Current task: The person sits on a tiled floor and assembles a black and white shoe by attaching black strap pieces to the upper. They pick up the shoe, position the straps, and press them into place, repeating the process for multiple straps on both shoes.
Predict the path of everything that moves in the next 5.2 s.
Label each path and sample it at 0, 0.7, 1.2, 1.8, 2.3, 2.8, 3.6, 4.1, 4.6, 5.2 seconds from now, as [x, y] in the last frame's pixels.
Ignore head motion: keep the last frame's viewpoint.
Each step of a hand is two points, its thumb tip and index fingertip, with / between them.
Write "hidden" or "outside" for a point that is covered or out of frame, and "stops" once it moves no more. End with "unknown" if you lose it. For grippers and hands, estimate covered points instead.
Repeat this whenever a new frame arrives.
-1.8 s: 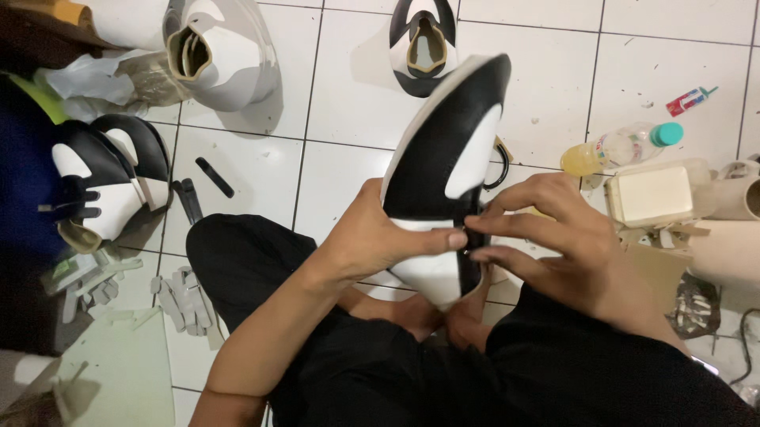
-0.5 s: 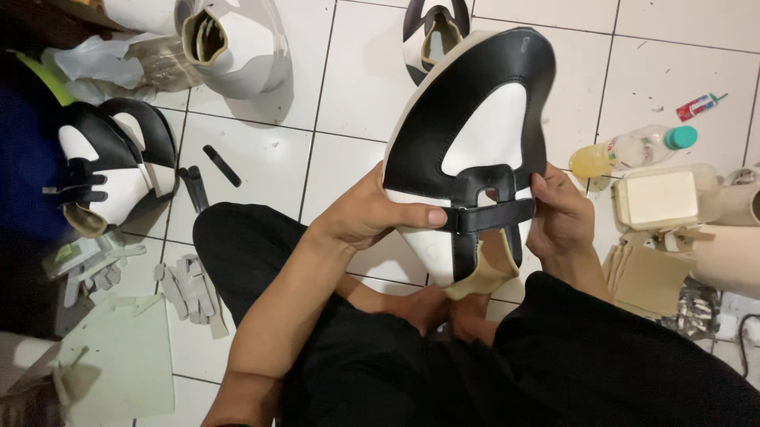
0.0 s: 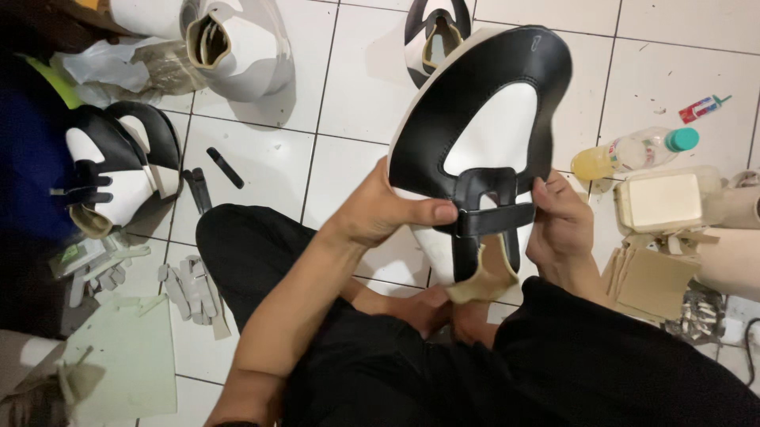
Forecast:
black and white shoe upper: [477, 160] [489, 172] [483, 178] [482, 183] [470, 166] [450, 163] [470, 160] [465, 172] [466, 182] [462, 186]
black strap: [494, 218] [501, 224] [511, 235] [506, 247] [497, 229] [475, 216] [508, 250] [477, 226] [500, 222] [472, 232]
left hand: [468, 222]/[471, 166] [461, 230]/[476, 188] [493, 244]/[497, 211] [500, 269]/[486, 219] [479, 220]/[478, 208] [463, 205]/[427, 234] [450, 190]/[405, 205] [470, 201]/[415, 211] [455, 194]/[402, 206] [466, 199]/[449, 224]
right hand: [536, 187]/[526, 185] [568, 186]/[526, 177] [529, 193]/[506, 188] [539, 197]/[517, 181] [558, 183]/[546, 118] [473, 238]/[480, 212] [512, 269]/[514, 256] [472, 247]/[493, 228] [503, 247]/[511, 212] [476, 256]/[480, 222]

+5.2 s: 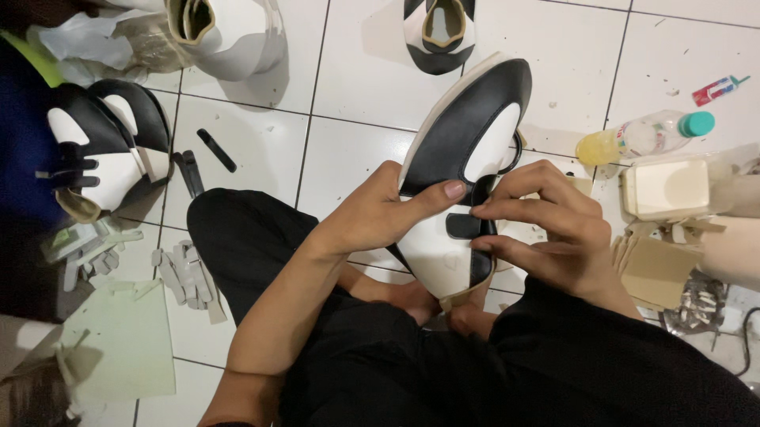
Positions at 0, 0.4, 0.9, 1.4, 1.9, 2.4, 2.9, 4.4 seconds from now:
black and white shoe upper: [461, 176] [460, 176] [458, 173] [456, 185] [473, 156] [469, 158] [465, 174] [271, 117]
black strap: [470, 225] [471, 227] [476, 227] [479, 239] [484, 217] [470, 223] [457, 242] [259, 97]
left hand: [465, 190]/[446, 216] [466, 193]/[471, 205] [471, 236]/[480, 192] [460, 247]/[473, 202] [457, 223]/[457, 190] [432, 229]/[441, 182] [408, 248]/[432, 187] [199, 151]/[254, 164]
right hand: [475, 251]/[479, 215] [475, 253]/[477, 218] [471, 254]/[476, 214] [488, 258]/[489, 221] [524, 210]/[495, 177] [511, 238]/[490, 178] [510, 266]/[481, 190] [460, 149]/[455, 153]

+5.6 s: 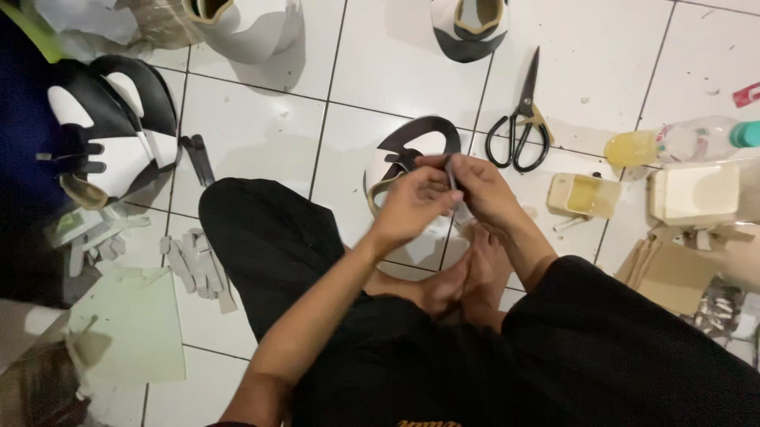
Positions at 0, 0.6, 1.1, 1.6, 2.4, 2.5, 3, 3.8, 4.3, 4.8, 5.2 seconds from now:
black and white shoe upper: [410, 160] [422, 183] [484, 156] [500, 172] [493, 174] [491, 173] [493, 179] [467, 140] [428, 281] [489, 256] [493, 273]
black strap: [401, 157] [424, 180] [509, 214] [536, 231] [533, 226] [532, 225] [530, 224] [528, 199] [488, 256] [524, 286] [508, 311]
black strap: [454, 184] [491, 209] [616, 291] [683, 318] [705, 316] [711, 316] [752, 311] hidden hidden [641, 312] [570, 331]
left hand: [461, 203]/[453, 187] [414, 180]/[408, 189] [468, 197]/[451, 217] [493, 214]/[447, 232] [498, 279]/[497, 238] [498, 279]/[489, 234] [495, 261]/[503, 217] [502, 248]/[493, 179] [440, 239]/[475, 205] [475, 239]/[480, 239] [494, 259]/[431, 283]
right hand: [445, 153]/[430, 174] [453, 210]/[455, 203] [509, 272]/[502, 255] [523, 266]/[523, 256] [514, 258]/[524, 251] [516, 257]/[527, 252] [527, 270]/[519, 243] [552, 209]/[549, 170] [544, 235]/[510, 203] [545, 282]/[558, 259] [562, 304]/[562, 299]

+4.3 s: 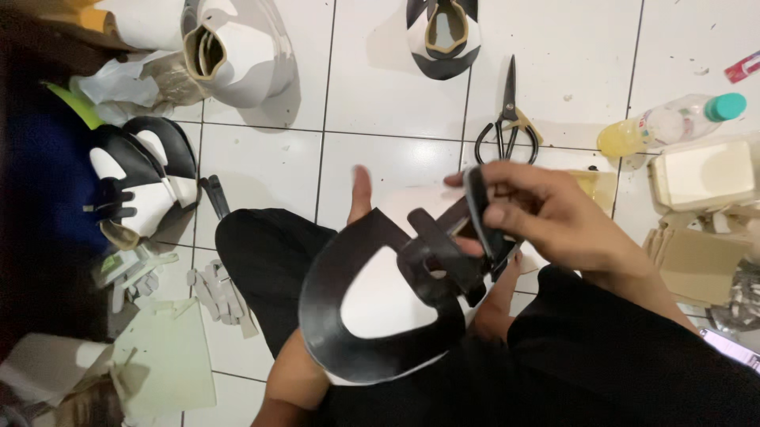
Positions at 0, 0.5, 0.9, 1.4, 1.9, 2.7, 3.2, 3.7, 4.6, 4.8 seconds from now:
black and white shoe upper: [398, 279] [432, 244] [422, 252] [423, 262] [429, 260] [443, 277] [441, 257] [423, 232] [462, 229] [469, 214]
black strap: [444, 249] [456, 264] [429, 277] [452, 281] [460, 274] [456, 257] [464, 257] [447, 243] [458, 218] [475, 204]
black strap: [480, 213] [472, 242] [464, 270] [464, 258] [466, 245] [465, 223] [462, 225] [451, 227] [460, 189] [481, 177]
left hand: [407, 239]/[443, 206] [421, 231]/[433, 233] [426, 245]/[377, 273] [428, 258]/[400, 277] [437, 246]/[424, 240] [412, 215]/[430, 203] [433, 220]/[441, 190] [436, 223]/[428, 217] [404, 177]/[442, 158] [396, 174]/[433, 156]
right hand: [484, 221]/[458, 197] [493, 266]/[498, 242] [494, 280]/[496, 277] [486, 276]/[488, 262] [484, 261]/[492, 242] [509, 235]/[478, 225] [471, 247]/[478, 241] [442, 219]/[480, 232] [534, 174]/[501, 160] [544, 162]/[516, 147]

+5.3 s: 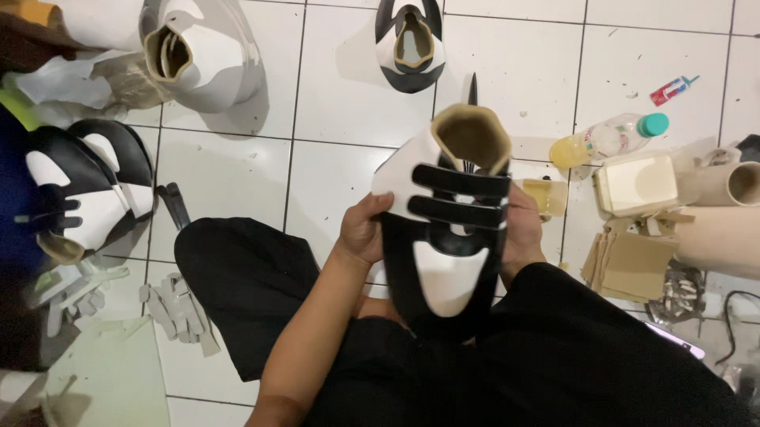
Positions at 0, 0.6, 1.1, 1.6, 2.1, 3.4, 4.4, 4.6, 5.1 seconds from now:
black and white shoe upper: [448, 219] [442, 210] [451, 207] [431, 218] [424, 220] [412, 248] outside [65, 208] [70, 164]
black strap: [455, 212] [450, 193] [459, 187] [442, 214] [430, 224] [408, 267] hidden hidden [44, 171]
black strap: [461, 183] [454, 163] [462, 156] [445, 187] [437, 202] [412, 252] hidden hidden [47, 183]
left hand: [391, 203]/[411, 181] [393, 167]/[433, 155] [396, 170]/[431, 170] [376, 183]/[406, 178] [403, 199]/[407, 168] [404, 247]/[406, 210] [42, 257]/[30, 246] [65, 253]/[64, 248] [116, 195]/[92, 223]
right hand: [497, 174]/[483, 179] [504, 155]/[465, 150] [499, 151]/[474, 146] [496, 169]/[477, 165] [490, 175]/[467, 167] [540, 194]/[469, 186] [399, 276]/[383, 254] [401, 277]/[391, 255] [407, 253]/[399, 247]

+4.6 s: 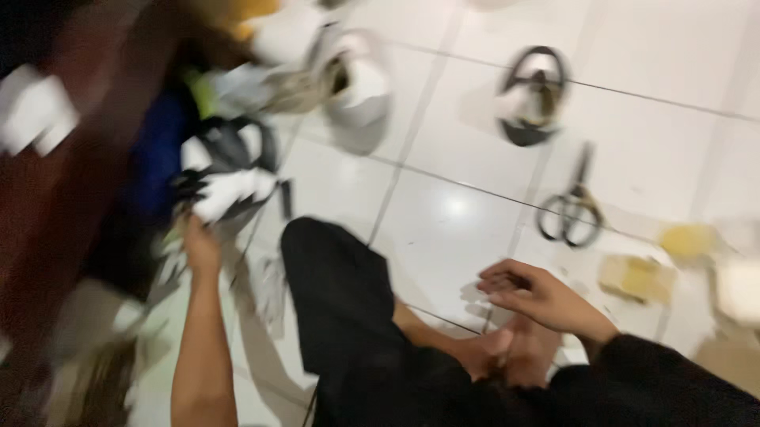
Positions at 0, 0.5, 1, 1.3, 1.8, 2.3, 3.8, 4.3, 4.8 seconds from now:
black and white shoe upper: [220, 178] [231, 144] [224, 150] [217, 153] [228, 156] stops
black strap: [287, 198] [287, 198] [287, 198] [287, 198] [296, 189] [496, 254] [598, 237] [615, 238] [618, 267]
black strap: [283, 199] [283, 199] [283, 199] [283, 199] [291, 186] [485, 246] [477, 262] hidden hidden
black and white shoe upper: [532, 96] [532, 96] [532, 96] [532, 96] [532, 96] [532, 96] [517, 249] [500, 241] [507, 259]
left hand: [201, 214]/[200, 210] [247, 176]/[221, 195] [237, 175]/[185, 170] [224, 193]/[186, 185] [305, 199]/[282, 197] [499, 263]/[487, 253] [516, 184]/[547, 194] [526, 197]/[525, 198] [546, 220]/[545, 228]
right hand: [489, 309]/[480, 286] [502, 286]/[492, 279] [496, 287]/[490, 280] [486, 284]/[480, 274] [495, 294]/[488, 282] [490, 245]/[490, 242] [549, 254]/[564, 234] [591, 250]/[611, 230] [592, 285]/[595, 244]

